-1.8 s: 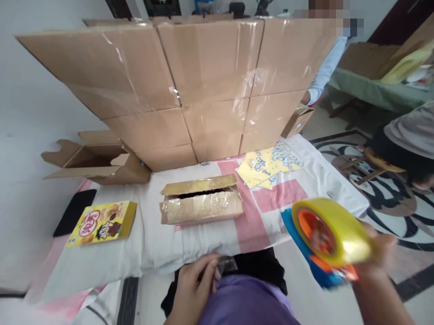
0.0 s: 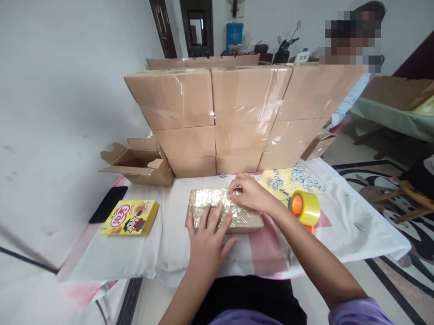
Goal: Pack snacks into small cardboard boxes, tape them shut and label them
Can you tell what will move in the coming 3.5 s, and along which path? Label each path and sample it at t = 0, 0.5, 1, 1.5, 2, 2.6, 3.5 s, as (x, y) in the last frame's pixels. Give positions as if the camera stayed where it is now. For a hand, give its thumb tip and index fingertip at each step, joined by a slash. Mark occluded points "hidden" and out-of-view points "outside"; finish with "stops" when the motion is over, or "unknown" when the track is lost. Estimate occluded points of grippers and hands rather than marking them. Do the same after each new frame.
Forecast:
small brown cardboard box: (225, 210) (218, 218) (214, 218) (212, 219) (213, 221) (212, 211) (206, 212)
small blue and white label sticker: hidden hidden hidden hidden (297, 169) (286, 214) (253, 222)
left hand: (234, 232)/(232, 214) (226, 235)/(232, 225) (225, 233)/(233, 221) (224, 232)/(231, 220) (224, 234)/(231, 221) (225, 225)/(230, 214) (219, 228)/(223, 219)
right hand: (230, 196)/(230, 195) (276, 168)/(275, 168) (310, 186)/(306, 182) (307, 178)/(302, 176) (292, 171)/(294, 172) (292, 211)/(288, 215) (255, 230)/(249, 218)

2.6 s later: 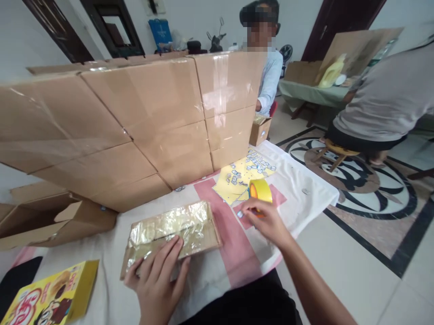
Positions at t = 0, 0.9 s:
small blue and white label sticker: (240, 214) (215, 233)
left hand: (182, 254)/(181, 240) (175, 262)/(176, 248)
right hand: (244, 209)/(242, 214) (218, 241)/(210, 231)

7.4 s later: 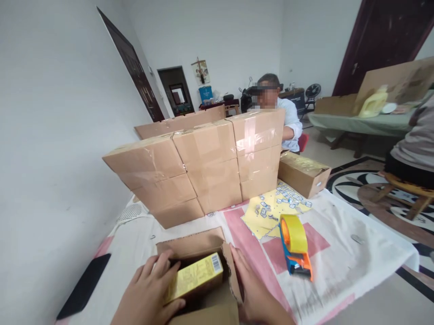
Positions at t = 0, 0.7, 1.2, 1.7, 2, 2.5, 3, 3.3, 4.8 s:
small brown cardboard box: (200, 280) (200, 306) (202, 288) (200, 257) (196, 265) stops
tape dispenser with yellow tape roll: (295, 244) (295, 244) (295, 244) (286, 243) (282, 274) (293, 255) (294, 257) (301, 266) hidden
yellow snack box: (195, 277) (197, 296) hidden hidden hidden hidden hidden hidden hidden
strip of clear tape: hidden hidden hidden hidden hidden (295, 304) (292, 317) (293, 324) (225, 300)
left hand: (171, 296)/(180, 265) outside/(155, 308) (203, 309)/(198, 278) (215, 273)/(204, 255) (285, 315)/(276, 284) outside outside outside (232, 289)/(234, 285)
right hand: (229, 315)/(229, 246) (231, 267)/(226, 244) (262, 263)/(252, 252) (283, 238)/(281, 234) (302, 287)/(279, 271) (316, 251)/(296, 256) (299, 244)/(292, 241) (296, 255)/(291, 254) unknown

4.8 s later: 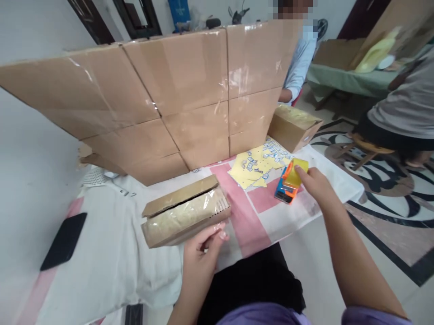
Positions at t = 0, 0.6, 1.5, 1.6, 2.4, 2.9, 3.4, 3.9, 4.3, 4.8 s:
strip of clear tape: (216, 238) (203, 260) (182, 203) (183, 203) hidden hidden hidden hidden hidden hidden
left hand: (223, 230)/(224, 226) (187, 247)/(190, 233) (182, 239)/(182, 217) (183, 238)/(182, 217) (206, 246)/(213, 240) stops

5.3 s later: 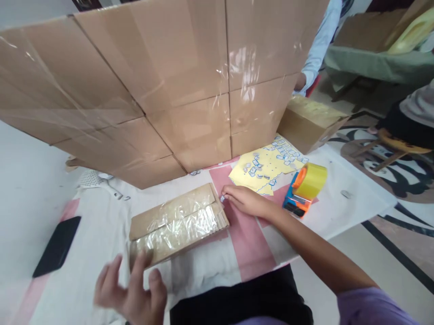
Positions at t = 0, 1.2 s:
left hand: (159, 265)/(149, 254) (144, 257)/(141, 240)
right hand: (225, 198)/(226, 204) (224, 217)/(224, 220)

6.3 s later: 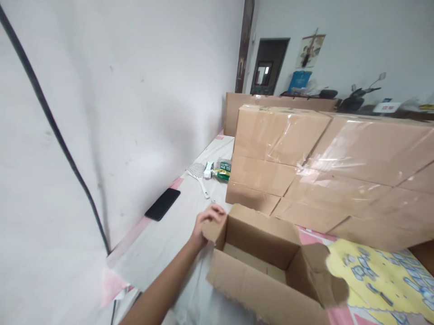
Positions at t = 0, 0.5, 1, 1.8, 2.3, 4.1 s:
small brown cardboard box: (268, 266) (264, 256) (253, 255) (241, 262) (238, 269) (244, 271)
green and white drink carton: (208, 170) (211, 167) (233, 190) (265, 279) (257, 280) (261, 277)
left hand: (210, 212)/(216, 218) (213, 168)/(208, 165) (226, 193)/(224, 169) (250, 282)/(257, 273) (241, 294)/(250, 266) (219, 300)/(211, 250)

